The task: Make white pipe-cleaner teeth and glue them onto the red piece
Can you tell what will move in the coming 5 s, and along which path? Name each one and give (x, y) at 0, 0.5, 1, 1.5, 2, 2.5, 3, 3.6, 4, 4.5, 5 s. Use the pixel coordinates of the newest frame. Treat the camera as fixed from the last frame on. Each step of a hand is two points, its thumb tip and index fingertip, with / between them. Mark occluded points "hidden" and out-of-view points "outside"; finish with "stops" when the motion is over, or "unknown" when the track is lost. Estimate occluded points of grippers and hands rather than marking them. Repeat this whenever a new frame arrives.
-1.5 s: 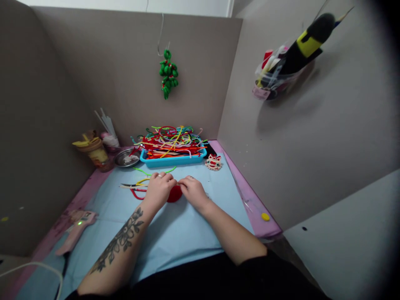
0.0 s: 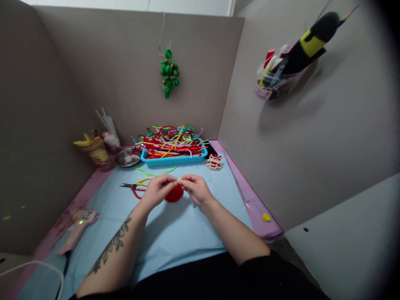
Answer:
right hand: (181, 182)/(181, 180) (185, 180)/(180, 180) (184, 182)/(181, 183) (181, 182)/(179, 183) (181, 183)/(177, 183) (185, 182)/(180, 183) (185, 183)/(181, 183) (180, 186)/(181, 176) (179, 186)/(179, 194) (180, 182)/(179, 188) (181, 179)/(181, 184)

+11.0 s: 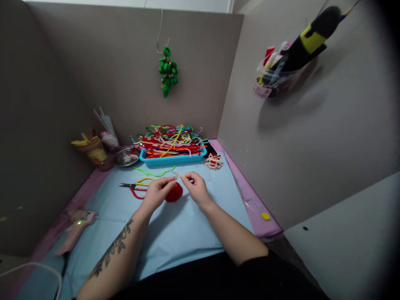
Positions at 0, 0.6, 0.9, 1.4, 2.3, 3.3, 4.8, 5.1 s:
white pipe cleaner: (179, 176) (179, 178) (179, 178) (180, 178) (177, 187) (178, 179) (180, 179) (174, 180)
left hand: (175, 183)/(177, 178) (176, 183)/(178, 181) (176, 182)/(178, 181) (177, 182)/(178, 183) (175, 186)/(175, 190) (176, 182)/(177, 181) (179, 182)/(177, 179) (175, 181)/(174, 184)
right hand: (184, 177)/(183, 181) (184, 179)/(184, 181) (185, 179)/(184, 181) (186, 180)/(184, 181) (177, 188)/(176, 196) (182, 180)/(182, 182) (185, 181)/(182, 182) (175, 190)/(173, 179)

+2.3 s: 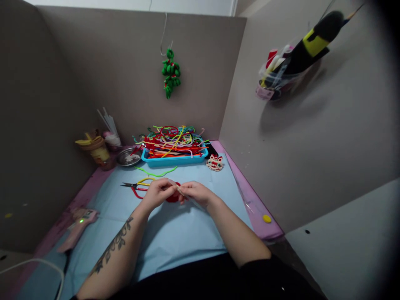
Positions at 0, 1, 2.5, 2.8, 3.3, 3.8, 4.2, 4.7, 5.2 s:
white pipe cleaner: (178, 187) (179, 179) (181, 180) (176, 180) (178, 186) (179, 184) (180, 184) (180, 178) (181, 178)
left hand: (176, 187)/(177, 190) (177, 183)/(178, 181) (180, 183)/(178, 179) (176, 182)/(175, 184) (177, 186)/(177, 184) (179, 185)/(179, 189) (179, 186)/(179, 190) (176, 184)/(178, 181) (179, 183)/(180, 181)
right hand: (178, 188)/(177, 197) (183, 180)/(183, 183) (186, 181)/(183, 183) (176, 190)/(175, 179) (178, 187)/(179, 195) (179, 185)/(181, 195) (179, 186)/(181, 195) (184, 178)/(182, 183) (185, 178)/(183, 179)

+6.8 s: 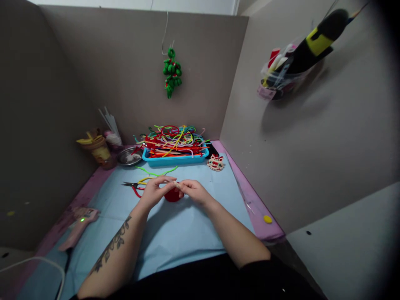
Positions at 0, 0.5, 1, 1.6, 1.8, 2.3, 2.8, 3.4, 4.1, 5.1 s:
right hand: (178, 184)/(178, 194) (184, 179)/(183, 185) (186, 180)/(183, 182) (188, 182)/(186, 185) (189, 182)/(187, 185) (184, 186)/(182, 185) (180, 186)/(180, 192) (179, 182)/(183, 187) (184, 182)/(185, 187) (186, 183)/(185, 188)

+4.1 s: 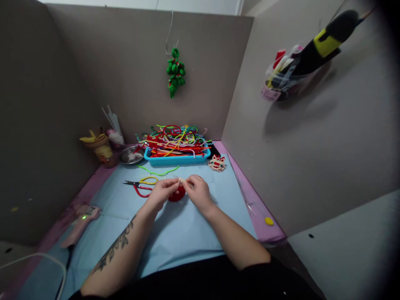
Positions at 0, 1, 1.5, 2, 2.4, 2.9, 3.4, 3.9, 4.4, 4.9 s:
white pipe cleaner: (181, 181) (183, 182) (178, 181) (180, 181) (179, 182) (179, 182) (176, 179) (178, 181) (178, 180) (168, 176)
left hand: (182, 185)/(183, 185) (182, 181)/(182, 181) (178, 183)/(178, 180) (177, 180)/(176, 186) (176, 180)/(175, 186) (177, 180)/(174, 187) (170, 176)/(169, 179) (173, 182)/(172, 180) (175, 182)/(171, 172) (167, 174)/(161, 165)
right hand: (185, 181)/(187, 187) (187, 183)/(186, 187) (181, 183)/(182, 189) (182, 184)/(183, 189) (184, 184)/(183, 189) (185, 183)/(185, 187) (184, 183)/(183, 174) (185, 182)/(184, 183) (185, 181)/(183, 182) (184, 184)/(179, 181)

